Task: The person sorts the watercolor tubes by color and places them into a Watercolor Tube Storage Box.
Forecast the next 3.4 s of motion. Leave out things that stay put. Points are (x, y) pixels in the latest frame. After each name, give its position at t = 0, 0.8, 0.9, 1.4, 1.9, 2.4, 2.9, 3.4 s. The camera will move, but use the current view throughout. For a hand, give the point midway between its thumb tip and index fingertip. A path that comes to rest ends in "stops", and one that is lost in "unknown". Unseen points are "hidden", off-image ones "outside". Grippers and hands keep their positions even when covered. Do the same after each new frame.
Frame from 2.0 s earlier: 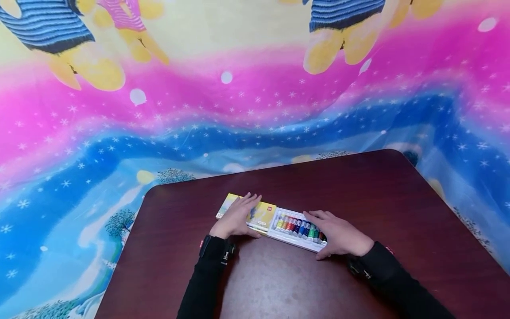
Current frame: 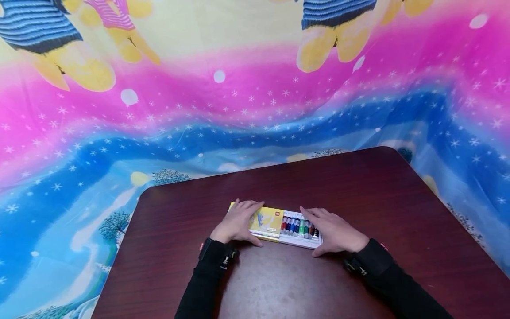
yellow cardboard box sleeve: (254, 221) (258, 222) (261, 223) (269, 224) (273, 226) stops
right hand: (306, 231) (306, 231) (305, 231) (298, 229) (292, 229) stops

